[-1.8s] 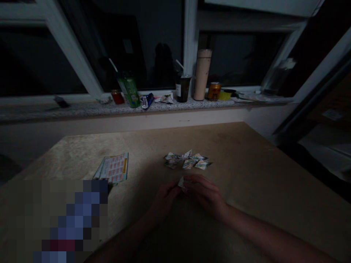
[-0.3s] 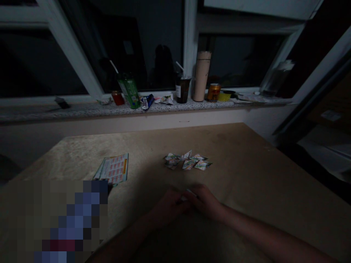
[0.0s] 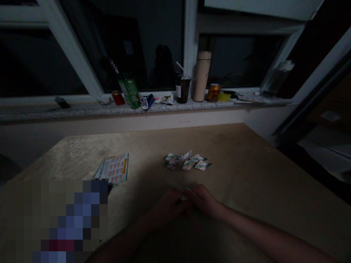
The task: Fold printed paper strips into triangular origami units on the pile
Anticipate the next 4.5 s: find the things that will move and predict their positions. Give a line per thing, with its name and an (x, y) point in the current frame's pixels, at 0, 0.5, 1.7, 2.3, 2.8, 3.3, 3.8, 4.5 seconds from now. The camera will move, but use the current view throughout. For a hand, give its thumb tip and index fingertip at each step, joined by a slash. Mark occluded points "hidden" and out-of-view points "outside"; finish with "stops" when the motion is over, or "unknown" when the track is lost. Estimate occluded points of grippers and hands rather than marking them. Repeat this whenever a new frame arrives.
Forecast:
folded paper origami boat: (185, 196) (190, 201) (186, 192) (189, 198) (187, 196) stops
left hand: (191, 202)/(189, 217) (190, 197)/(190, 215) (182, 188)/(185, 196) (186, 193)/(186, 207) (182, 187)/(184, 192) (182, 187)/(187, 184) (184, 187)/(186, 190) (183, 186)/(184, 190)
right hand: (185, 191)/(187, 212) (186, 189)/(188, 204) (186, 188)/(190, 204) (188, 186)/(191, 196) (187, 186)/(191, 195) (187, 186)/(190, 195) (186, 188)/(188, 198) (187, 188)/(187, 197)

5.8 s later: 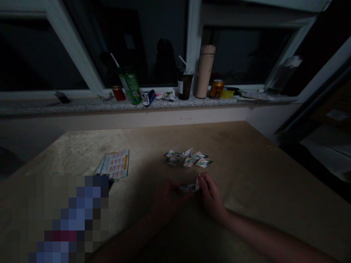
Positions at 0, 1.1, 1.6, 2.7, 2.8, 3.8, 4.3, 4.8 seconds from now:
left hand: (189, 194)/(182, 188) (183, 185)/(173, 174) (184, 183)/(178, 175) (178, 182)/(181, 199) (177, 182)/(180, 197) (185, 186)/(187, 199) (183, 188)/(183, 197) (180, 188)/(182, 192)
right hand: (200, 177)/(198, 185) (188, 188)/(189, 181) (190, 184)/(193, 188) (189, 183)/(190, 199) (189, 183)/(191, 197) (188, 185)/(187, 200) (188, 185)/(189, 196) (188, 185)/(190, 196)

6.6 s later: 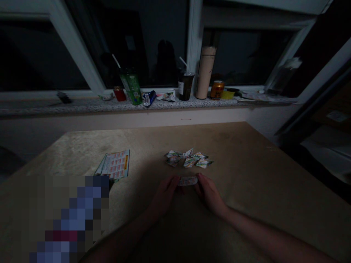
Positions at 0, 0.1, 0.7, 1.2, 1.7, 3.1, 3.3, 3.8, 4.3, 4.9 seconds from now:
folded paper origami boat: (188, 181) (188, 180) (186, 183) (186, 178) (186, 177) (182, 172) (177, 171) (175, 171) stops
left hand: (178, 176)/(182, 188) (178, 176)/(183, 185) (177, 178)/(184, 172) (175, 174)/(182, 173) (177, 175)/(181, 172) (170, 175)/(173, 171) (167, 173)/(170, 169) (166, 174)/(168, 170) (161, 176)/(163, 169) (151, 201)/(154, 185)
right hand: (198, 174)/(198, 191) (199, 174)/(198, 193) (193, 179)/(185, 172) (196, 174)/(189, 171) (197, 173)/(190, 172) (192, 175)/(189, 174) (188, 172)/(185, 172) (185, 170)/(182, 170) (181, 182)/(176, 178) (166, 211)/(156, 196)

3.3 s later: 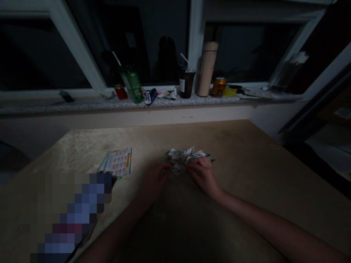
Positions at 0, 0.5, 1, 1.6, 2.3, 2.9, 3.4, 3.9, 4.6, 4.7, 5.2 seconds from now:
printed paper sheet: (118, 161) (118, 161) (118, 161) (118, 161) (118, 161) (115, 165) (117, 167) (120, 170) (131, 184) (133, 186) (150, 197)
left hand: (168, 171)/(172, 167) (167, 171)/(170, 168) (162, 174)/(164, 166) (153, 197)/(155, 183) (137, 207)/(139, 188) (134, 205)/(133, 195) unknown
right hand: (189, 170)/(186, 170) (186, 168)/(183, 168) (182, 180)/(177, 175) (167, 208)/(157, 193) (145, 200)/(137, 190) (130, 182)/(122, 171) (130, 182)/(120, 172) (136, 183)/(126, 180) (153, 203)/(140, 197) (156, 205)/(142, 199) (174, 215)/(159, 210)

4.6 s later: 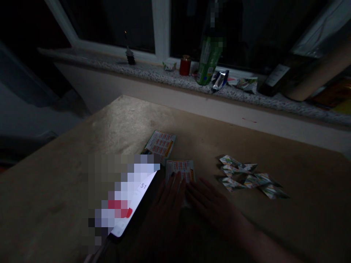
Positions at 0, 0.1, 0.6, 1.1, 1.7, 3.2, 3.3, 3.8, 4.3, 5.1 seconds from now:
printed paper sheet: (180, 178) (183, 182) (200, 205) (220, 226) (247, 241) (258, 239) (258, 240) (260, 246) (263, 244) (253, 240)
printed paper sheet: hidden hidden hidden hidden hidden hidden hidden hidden (249, 214) (227, 222)
left hand: (190, 212)/(188, 188) (193, 218)/(189, 185) (197, 236)/(193, 193) outside/(217, 214) outside/(246, 227) outside/(256, 229) outside/(257, 229) outside/(259, 233) outside/(253, 229) (210, 240)/(225, 211)
right hand: (197, 208)/(185, 195) (200, 213)/(187, 199) (222, 237)/(205, 222) outside/(223, 246) outside outside/(269, 262) outside/(269, 247) outside/(258, 233) outside/(262, 238) outside/(253, 234)

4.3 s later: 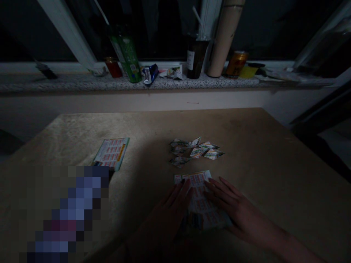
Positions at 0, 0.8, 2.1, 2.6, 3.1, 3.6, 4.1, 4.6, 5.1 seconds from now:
printed paper sheet: (200, 200) (195, 201) (193, 200) (193, 200) (192, 192) (189, 185) stops
printed paper sheet: (178, 183) (166, 197) (147, 194) stops
left hand: (194, 242)/(193, 192) (166, 218)/(171, 189) (172, 235)/(181, 192) (192, 235)/(193, 190) (192, 233)/(194, 185) (194, 223)/(201, 195) (201, 234)/(201, 196) (203, 237)/(202, 195) (204, 241)/(203, 201)
right hand: (224, 219)/(204, 196) (217, 223)/(196, 196) (213, 227)/(193, 194) (212, 233)/(196, 199) (207, 207)/(196, 197) (204, 193)/(193, 183) (203, 186)/(194, 177) (201, 184)/(194, 172) (201, 185)/(194, 176)

